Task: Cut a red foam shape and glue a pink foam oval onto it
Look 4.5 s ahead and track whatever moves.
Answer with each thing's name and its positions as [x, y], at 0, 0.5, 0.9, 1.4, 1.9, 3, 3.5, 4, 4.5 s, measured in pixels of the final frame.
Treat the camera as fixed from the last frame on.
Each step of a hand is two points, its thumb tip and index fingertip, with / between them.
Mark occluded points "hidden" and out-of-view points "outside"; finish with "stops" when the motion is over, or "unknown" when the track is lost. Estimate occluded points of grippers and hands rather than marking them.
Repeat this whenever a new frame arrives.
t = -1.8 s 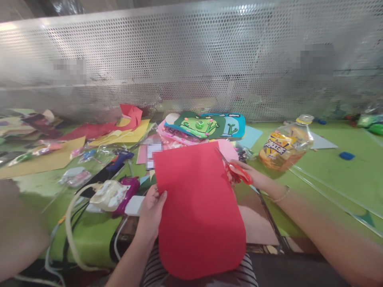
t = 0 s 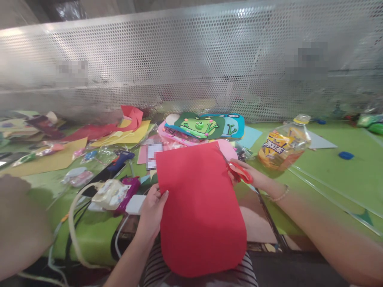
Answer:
red foam sheet: [200, 207] [200, 208] [200, 209] [202, 210] [203, 212] [204, 218] [204, 220] [203, 208] [201, 207]
red-handled scissors: [233, 167] [232, 166] [235, 166] [239, 166] [242, 167] [246, 168] [248, 169] [243, 160] [231, 166]
left hand: [171, 190]/[167, 184] [171, 191]/[169, 185] [172, 191]/[170, 185] [173, 191]/[170, 185] [174, 193]/[172, 187] [178, 195]/[178, 187] [179, 195]/[179, 187] [173, 192]/[171, 186] [169, 189]/[166, 188]
right hand: [228, 165]/[233, 175] [227, 167]/[233, 172] [231, 165]/[235, 172] [233, 166]/[240, 170] [235, 169]/[238, 170] [242, 173]/[245, 173] [245, 175]/[247, 174] [238, 162]/[245, 165] [227, 164]/[230, 173]

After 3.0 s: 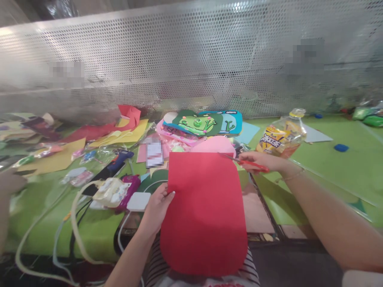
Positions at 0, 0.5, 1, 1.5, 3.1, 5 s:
red foam sheet: [204, 212] [203, 214] [202, 203] [200, 202] [199, 201] [203, 209]
red-handled scissors: [244, 163] [246, 164] [241, 155] [229, 161] [228, 160] [231, 157]
left hand: [178, 191]/[178, 183] [178, 191]/[179, 184] [173, 188]/[170, 183] [169, 186]/[166, 184] [170, 186]/[166, 185] [167, 172]/[176, 173]
right hand: [240, 168]/[243, 168] [243, 170]/[245, 169] [236, 157]/[243, 160] [225, 160]/[229, 168] [224, 162]/[230, 166] [224, 165]/[231, 158]

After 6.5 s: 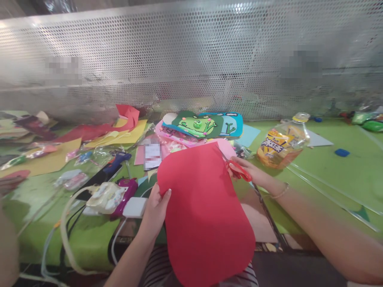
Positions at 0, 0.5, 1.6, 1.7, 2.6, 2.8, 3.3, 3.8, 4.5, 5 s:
red foam sheet: [205, 211] [203, 210] [204, 211] [205, 211] [206, 213] [206, 214] [207, 218] [208, 220] [210, 223] [210, 225]
red-handled scissors: [232, 166] [232, 166] [232, 165] [233, 165] [236, 164] [237, 165] [242, 165] [244, 166] stops
left hand: [172, 188]/[168, 175] [171, 188]/[168, 175] [172, 188]/[167, 174] [172, 188]/[168, 174] [172, 189]/[169, 176] [173, 189]/[170, 175] [175, 190]/[172, 176] [177, 190]/[175, 180] [178, 192]/[178, 185] [179, 191]/[179, 189]
right hand: [228, 165]/[231, 171] [230, 164]/[231, 172] [229, 166]/[231, 170] [230, 164]/[230, 170] [232, 163]/[237, 169] [232, 163]/[237, 172] [236, 166]/[240, 168] [240, 171]/[242, 169] stops

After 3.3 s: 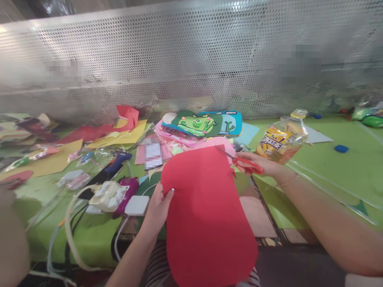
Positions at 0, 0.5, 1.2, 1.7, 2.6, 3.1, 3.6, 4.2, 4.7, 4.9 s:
red foam sheet: [207, 214] [209, 217] [210, 220] [210, 221] [207, 217] [202, 206] stops
red-handled scissors: [241, 162] [243, 163] [244, 165] [244, 165] [240, 158] [229, 164] stops
left hand: [175, 188]/[173, 175] [177, 188]/[176, 178] [179, 189]/[179, 184] [180, 189]/[179, 187] [176, 188]/[175, 178] [170, 186]/[166, 173] stops
right hand: [235, 163]/[239, 166] [239, 168]/[241, 166] [239, 170]/[239, 168] [239, 168]/[240, 167] [235, 162]/[240, 161] [226, 163]/[229, 170] [223, 162]/[229, 171] [223, 164]/[227, 169] stops

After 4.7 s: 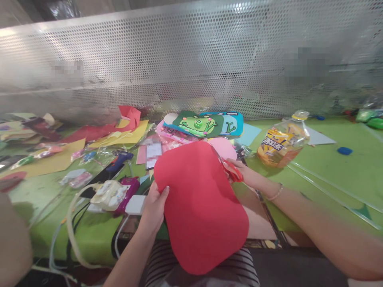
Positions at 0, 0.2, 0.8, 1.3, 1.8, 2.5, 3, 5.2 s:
red foam sheet: [200, 206] [201, 206] [209, 216] [212, 217] [212, 217] [212, 217] [208, 221] [207, 218]
red-handled scissors: [226, 166] [226, 166] [231, 162] [229, 161] [229, 162] [232, 162] [236, 158] [235, 160]
left hand: [170, 186]/[166, 173] [171, 186]/[167, 174] [176, 188]/[176, 181] [178, 189]/[178, 186] [178, 190]/[179, 185] [178, 190]/[178, 184] [178, 189]/[178, 180] [175, 188]/[175, 180]
right hand: [222, 165]/[226, 170] [222, 166]/[226, 170] [227, 166]/[236, 167] [231, 166]/[229, 163] [232, 167]/[229, 162] [235, 166]/[233, 161] [239, 164]/[235, 158] [229, 164]/[232, 160]

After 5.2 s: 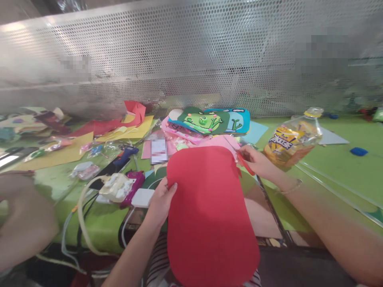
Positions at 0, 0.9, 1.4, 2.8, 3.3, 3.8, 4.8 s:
red foam sheet: [209, 214] [204, 195] [212, 196] [219, 198] [220, 201] stops
left hand: [179, 183]/[180, 176] [173, 180]/[171, 172] [179, 185]/[177, 180] [174, 207]/[169, 187] unknown
right hand: [234, 161]/[238, 158] [231, 172]/[234, 164] [235, 169]/[237, 161] [240, 161]/[245, 160] stops

